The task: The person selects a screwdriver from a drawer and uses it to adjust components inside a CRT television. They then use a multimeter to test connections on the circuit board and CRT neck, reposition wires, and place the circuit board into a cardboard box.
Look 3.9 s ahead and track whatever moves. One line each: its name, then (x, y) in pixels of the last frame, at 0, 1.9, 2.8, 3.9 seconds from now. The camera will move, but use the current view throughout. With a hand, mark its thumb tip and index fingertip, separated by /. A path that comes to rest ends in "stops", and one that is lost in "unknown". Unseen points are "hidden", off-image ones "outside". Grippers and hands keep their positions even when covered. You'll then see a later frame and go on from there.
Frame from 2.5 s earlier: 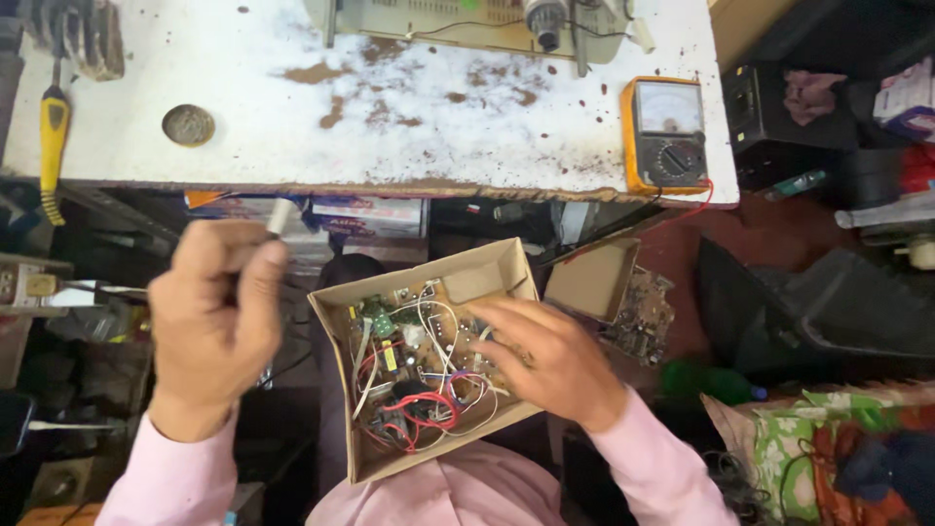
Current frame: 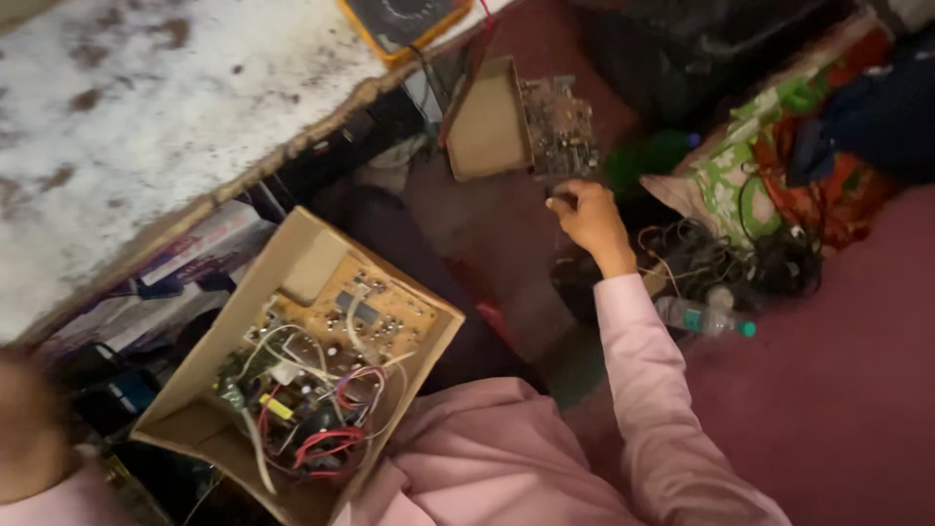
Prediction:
blue and white printed cardboard box lid: (486, 120) (490, 102) (706, 174) (502, 343)
left hand: (108, 319)/(71, 332) (387, 130)/(338, 85) unknown
right hand: (547, 203)/(557, 189) (497, 169)/(493, 158) (763, 225)/(765, 212) (497, 179)/(472, 162)

